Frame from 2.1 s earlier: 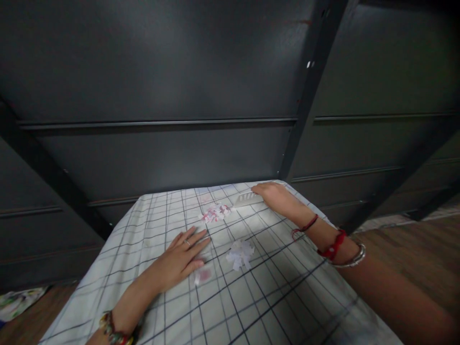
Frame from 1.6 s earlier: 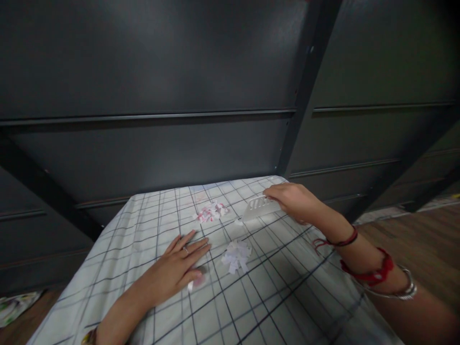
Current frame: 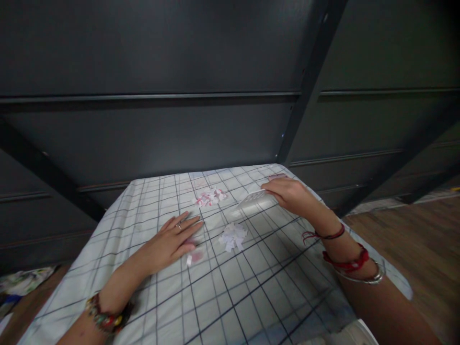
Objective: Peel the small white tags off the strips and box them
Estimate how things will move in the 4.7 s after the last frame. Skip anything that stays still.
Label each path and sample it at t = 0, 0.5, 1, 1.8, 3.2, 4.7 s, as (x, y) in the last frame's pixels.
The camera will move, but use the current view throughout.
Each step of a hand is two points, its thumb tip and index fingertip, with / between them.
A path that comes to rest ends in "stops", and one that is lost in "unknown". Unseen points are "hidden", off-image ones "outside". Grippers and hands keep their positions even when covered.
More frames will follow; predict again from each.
white slotted plastic scraper: (254, 201) (254, 201) (254, 202) (253, 203) (254, 191) (252, 201)
left hand: (195, 247)/(204, 225) (195, 247)/(203, 225) (194, 246)/(202, 225) (194, 246)/(201, 224) (194, 246)/(200, 224) (186, 233)/(191, 218)

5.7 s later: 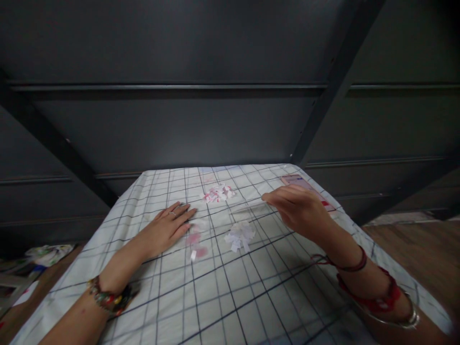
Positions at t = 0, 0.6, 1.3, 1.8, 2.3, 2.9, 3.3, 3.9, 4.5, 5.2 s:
white slotted plastic scraper: (254, 203) (246, 215) (233, 223) (248, 196) (254, 192) (256, 193) (253, 193) (251, 197) (247, 200) (251, 198)
right hand: (280, 201)/(263, 206) (269, 205)/(255, 213) (250, 214)/(244, 221) (271, 193)/(256, 193) (276, 188)/(262, 188) (276, 190)/(263, 191) (274, 190)/(260, 190) (273, 192)/(259, 194) (272, 194)/(256, 196) (275, 195)/(261, 199)

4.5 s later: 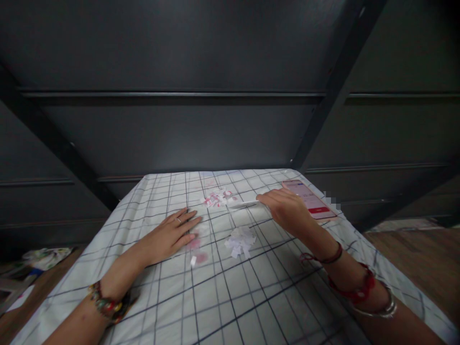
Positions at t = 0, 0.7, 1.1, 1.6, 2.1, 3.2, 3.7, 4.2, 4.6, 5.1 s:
white slotted plastic scraper: (249, 205) (253, 203) (245, 210) (240, 213) (239, 211) (241, 219) (247, 203) (244, 201) (248, 204) (256, 210)
right hand: (273, 199)/(258, 201) (276, 200)/(262, 204) (272, 204)/(257, 210) (265, 207)/(250, 212) (266, 208)/(251, 213) (260, 212)/(250, 220) (269, 200)/(256, 204) (266, 199)/(252, 202) (270, 202)/(256, 205) (279, 203)/(265, 209)

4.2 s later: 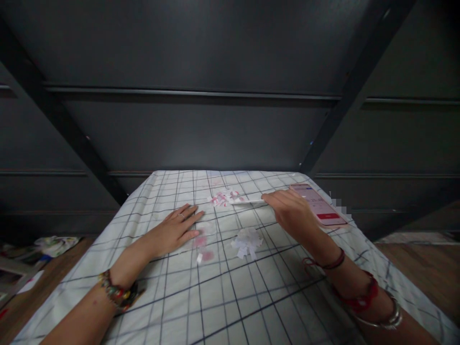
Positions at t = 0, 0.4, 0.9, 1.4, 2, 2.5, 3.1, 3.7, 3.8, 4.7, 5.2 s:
white slotted plastic scraper: (253, 201) (257, 205) (265, 211) (260, 214) (250, 218) (248, 219) (251, 220) (256, 219) (255, 222) (255, 210) (256, 202)
right hand: (276, 201)/(262, 203) (280, 204)/(265, 207) (290, 206)/(274, 211) (284, 209)/(270, 214) (276, 212)/(262, 218) (273, 213)/(259, 220) (277, 212)/(262, 218) (278, 213)/(265, 218) (277, 214)/(264, 220) (278, 207)/(264, 211) (278, 202)/(264, 202)

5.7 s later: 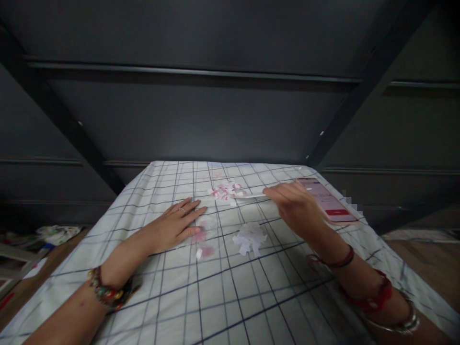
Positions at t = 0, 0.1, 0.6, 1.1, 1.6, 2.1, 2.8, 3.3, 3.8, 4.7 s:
white slotted plastic scraper: (255, 196) (252, 200) (258, 201) (262, 203) (266, 192) (268, 196) (274, 191) (277, 196) stops
white paper tag with a pink mark: (231, 199) (233, 204) (234, 207) (237, 210) (240, 225) stops
small white paper tag: hidden hidden hidden hidden (241, 193) (241, 197) (241, 198) (240, 201) (237, 208) (239, 205)
right hand: (281, 195)/(265, 198) (279, 196)/(264, 201) (283, 197)/(267, 202) (289, 197)/(272, 203) (291, 191)/(274, 190) (293, 192)/(276, 193) (299, 189)/(282, 187) (299, 191)/(286, 190) (300, 194)/(283, 196) (301, 194)/(285, 195)

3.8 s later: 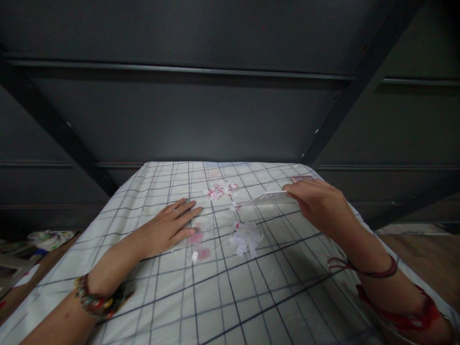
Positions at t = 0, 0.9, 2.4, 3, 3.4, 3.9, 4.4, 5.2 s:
white slotted plastic scraper: (272, 198) (274, 197) (268, 196) (259, 198) (259, 202) (271, 189) (265, 188) (260, 194)
small white paper tag: (233, 208) (235, 205) (234, 206) (234, 206) (236, 217) hidden hidden hidden
right hand: (295, 192)/(278, 195) (297, 192)/(281, 194) (297, 193)/(279, 195) (290, 195)/(271, 198) (290, 197)/(272, 203) (297, 189)/(280, 186) (290, 188)/(272, 185) (286, 191)/(269, 194)

